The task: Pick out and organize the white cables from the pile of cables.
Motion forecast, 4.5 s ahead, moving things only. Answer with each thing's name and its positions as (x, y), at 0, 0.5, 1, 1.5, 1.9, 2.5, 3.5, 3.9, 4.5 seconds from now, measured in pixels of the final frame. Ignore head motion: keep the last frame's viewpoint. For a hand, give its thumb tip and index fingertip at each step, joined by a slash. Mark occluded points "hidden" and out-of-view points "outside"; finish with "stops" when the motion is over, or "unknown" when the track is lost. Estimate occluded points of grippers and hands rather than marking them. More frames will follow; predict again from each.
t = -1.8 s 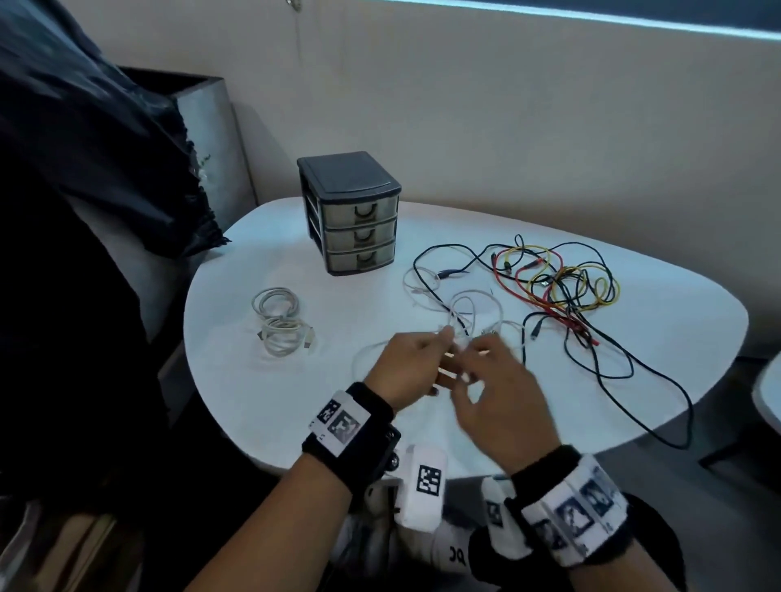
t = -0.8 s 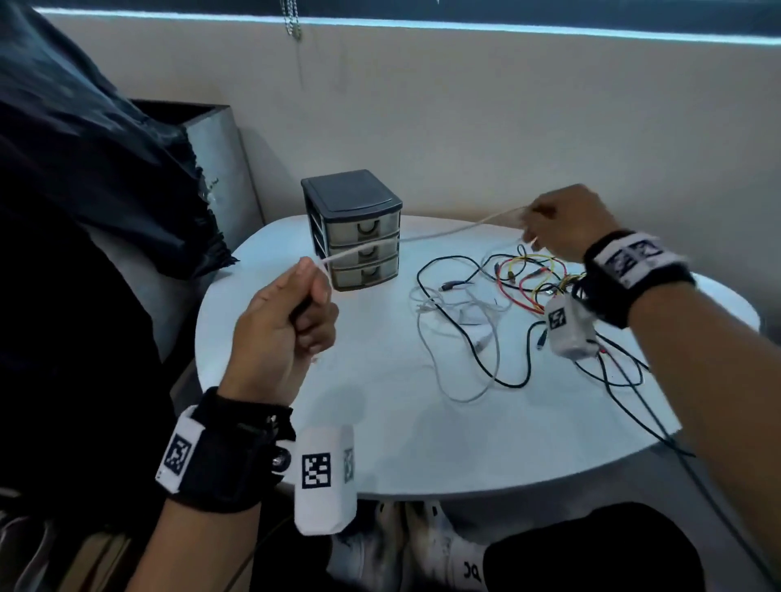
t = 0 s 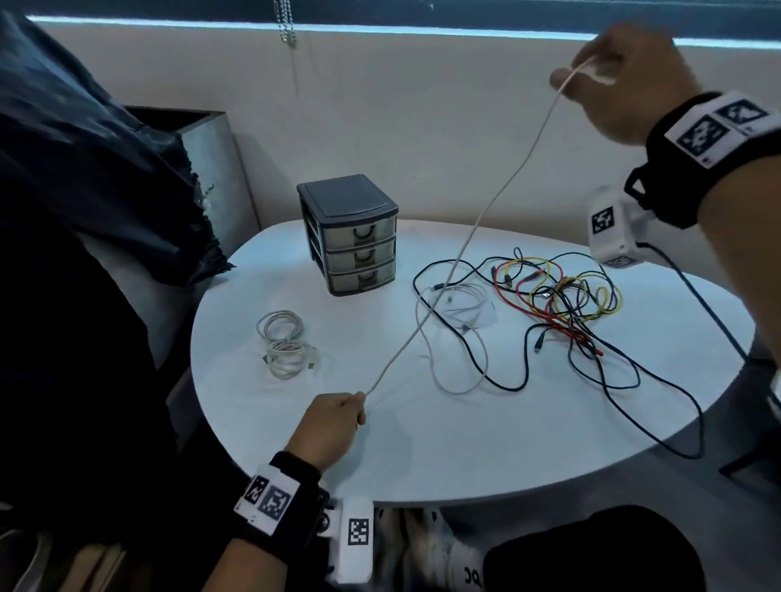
white USB cable: (488, 210) (448, 362) (421, 285) (427, 321) (371, 351) (353, 324) (389, 344) (327, 318) (371, 332)
left hand: (358, 393)/(357, 425) (394, 329)/(408, 359) (299, 260)/(323, 269) (410, 323)/(432, 363) (346, 284)/(376, 285) (324, 273)/(363, 270) (376, 335)/(404, 369) (317, 285)/(352, 321) (331, 293)/(341, 332)
right hand: (552, 70)/(570, 71) (457, 276)/(445, 273) (477, 291)/(472, 300) (439, 274)/(435, 288) (390, 391)/(385, 409) (390, 390)/(385, 412) (416, 298)/(408, 321) (356, 432)/(354, 453) (394, 335)/(375, 354)

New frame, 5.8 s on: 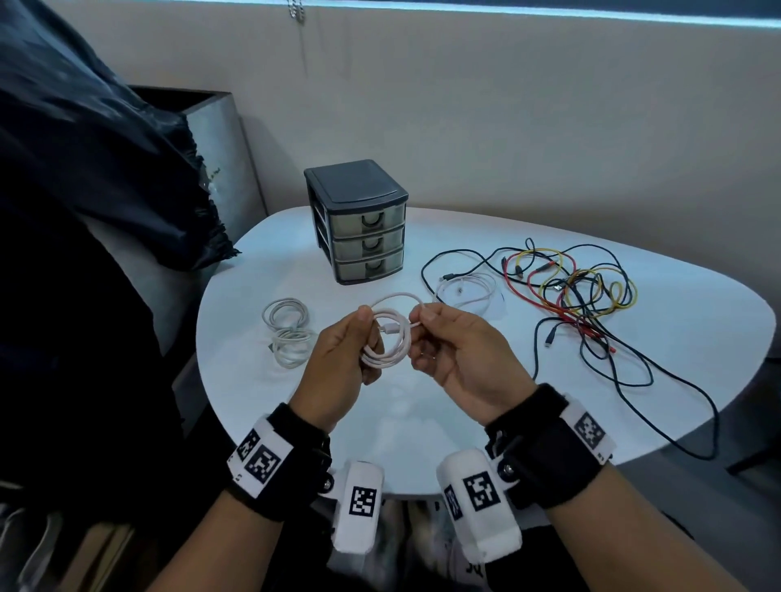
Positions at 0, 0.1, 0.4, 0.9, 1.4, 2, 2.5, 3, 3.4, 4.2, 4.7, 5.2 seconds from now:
white USB cable: (387, 336) (388, 336) (393, 331) (368, 332) (386, 355) (403, 372) (388, 351) (385, 347) (404, 351) (387, 373) (341, 307) (341, 307)
left hand: (366, 306)/(382, 337) (367, 307)/(382, 342) (373, 317)/(376, 346) (349, 306)/(354, 339) (381, 325)/(387, 367) (395, 346)/(383, 379) (369, 316)/(371, 356) (372, 307)/(385, 349) (385, 322)/(390, 358) (371, 340)/(384, 366) (346, 372)/(354, 386) (428, 341)/(429, 352)
right hand: (421, 314)/(410, 322) (406, 324)/(393, 328) (396, 324)/(386, 354) (391, 381)/(388, 354) (401, 343)/(409, 374) (430, 324)/(432, 335) (414, 337)/(405, 341) (396, 349)/(375, 354) (402, 358)/(395, 362) (414, 368)/(416, 378) (341, 357)/(360, 342) (431, 375)/(433, 381)

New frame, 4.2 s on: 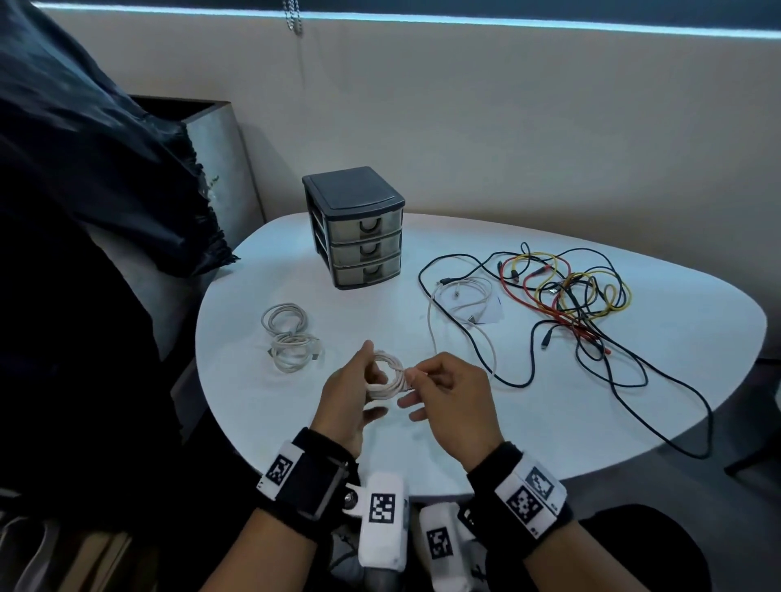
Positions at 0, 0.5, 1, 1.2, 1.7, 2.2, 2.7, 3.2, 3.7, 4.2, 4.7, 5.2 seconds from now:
white USB cable: (386, 376) (340, 312) stops
white USB cable: (461, 305) (461, 305) (461, 305) (461, 305) (475, 310) (459, 336) (469, 311) (475, 291) (483, 305) (439, 377) (443, 395) (404, 437)
left hand: (370, 343)/(383, 369) (345, 376)/(353, 389) (426, 344)/(427, 355) (455, 307)/(414, 297) (475, 296)/(488, 306) (474, 392)/(480, 396) (426, 307)/(431, 329) (292, 300)/(303, 326) (383, 327)/(391, 360) (327, 329)/(354, 350) (411, 389)/(429, 438) (383, 363)/(401, 384)
right hand: (412, 370)/(414, 380) (340, 361)/(359, 346) (429, 378)/(432, 384) (464, 383)/(463, 393) (515, 252)/(485, 288) (440, 317)/(443, 339) (481, 291)/(489, 306) (626, 234)/(666, 259) (401, 318)/(387, 300) (406, 432)/(396, 439) (457, 368)/(451, 372) (394, 469)/(391, 489)

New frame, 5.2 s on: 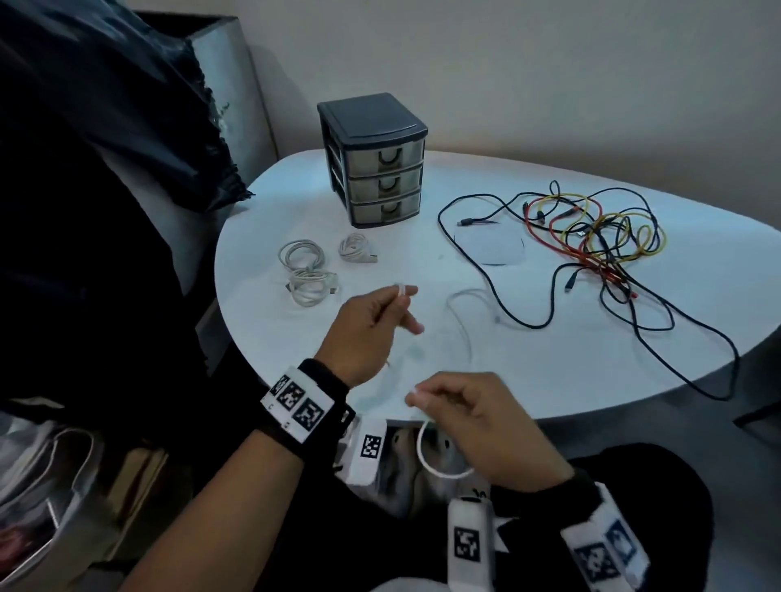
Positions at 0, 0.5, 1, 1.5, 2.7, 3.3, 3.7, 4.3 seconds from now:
white USB cable: (421, 366) (410, 313) (441, 351) (390, 325) (431, 336) (422, 344) (415, 332) (420, 334)
left hand: (402, 294)/(420, 316) (393, 260)/(429, 262) (439, 327)/(467, 370) (388, 295)/(407, 328) (418, 300)/(437, 344) (414, 301)/(434, 319) (401, 287)/(410, 309) (408, 299)/(394, 329)
right hand: (412, 392)/(409, 410) (429, 371)/(417, 383) (491, 319)/(483, 321) (418, 382)/(410, 407) (448, 314)/(431, 335) (456, 310)/(443, 310) (437, 316)/(418, 332) (426, 347)/(419, 348)

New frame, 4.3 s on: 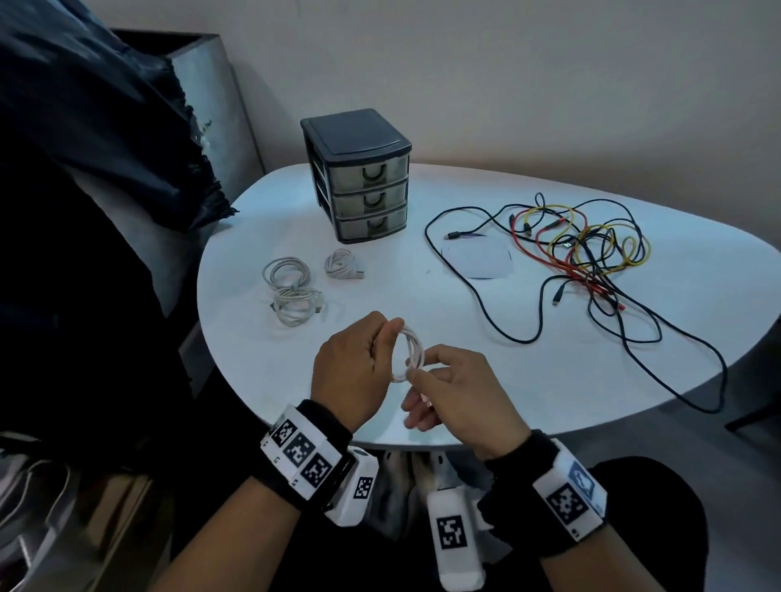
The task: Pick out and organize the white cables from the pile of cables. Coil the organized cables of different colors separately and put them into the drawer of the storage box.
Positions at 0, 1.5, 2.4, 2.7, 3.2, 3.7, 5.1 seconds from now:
white USB cable: (408, 353) (343, 283) stops
short black cable: (599, 247) (599, 247) (599, 247) (595, 271) (589, 265) (607, 258) (480, 215)
long black cable: (566, 278) (566, 278) (581, 289) (548, 289) (534, 286) stops
left hand: (393, 320)/(380, 351) (429, 328)/(431, 340) (444, 333)/(446, 340) (456, 333)/(459, 339) (455, 325)/(460, 333) (545, 290)/(541, 288) (455, 159)/(455, 146)
right hand: (412, 369)/(405, 370) (491, 320)/(503, 318) (614, 358)/(638, 348) (565, 359)/(555, 354) (562, 309)/(587, 321) (569, 305)/(557, 305) (462, 171)/(463, 186)

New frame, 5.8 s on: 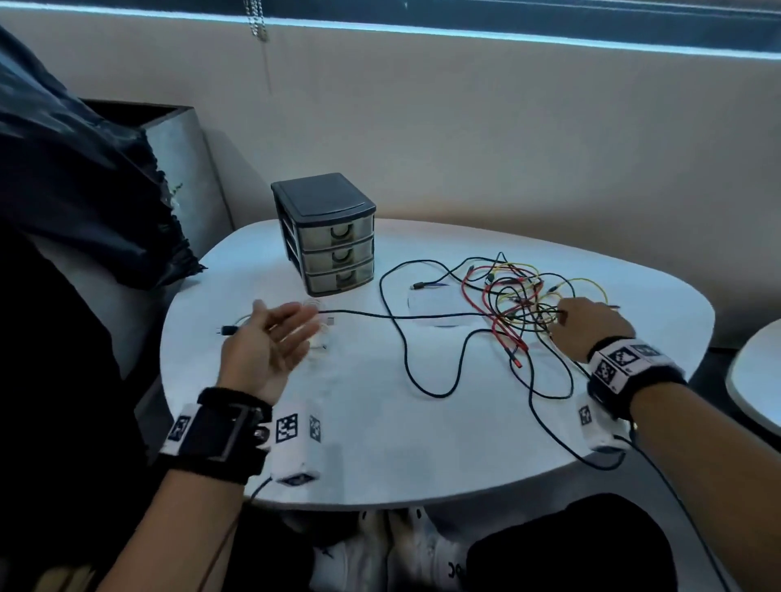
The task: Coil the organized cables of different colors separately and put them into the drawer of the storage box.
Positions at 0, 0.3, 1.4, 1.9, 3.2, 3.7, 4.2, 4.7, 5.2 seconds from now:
short black cable: (476, 314) (491, 307) (461, 206) (463, 213) (496, 177) (494, 183) (520, 187) (528, 191) (557, 161)
red cable: (491, 311) (491, 311) (491, 311) (491, 311) (491, 311) (491, 311) (483, 284) (455, 276) (448, 308)
left hand: (259, 302)/(297, 310) (264, 269)/(298, 271) (423, 134)/(434, 169) (450, 161)/(452, 187) (392, 154)/(401, 172) (502, 226)/(476, 231) (491, 266)/(464, 260) (463, 264)/(433, 259) (457, 230)/(423, 245)
right hand: (558, 324)/(563, 327) (615, 289)/(617, 311) (487, 279)/(497, 292) (481, 248)/(492, 211) (540, 172)/(554, 199) (509, 174)/(508, 203) (570, 143)/(561, 172) (623, 104)/(604, 134) (641, 99)/(624, 116)

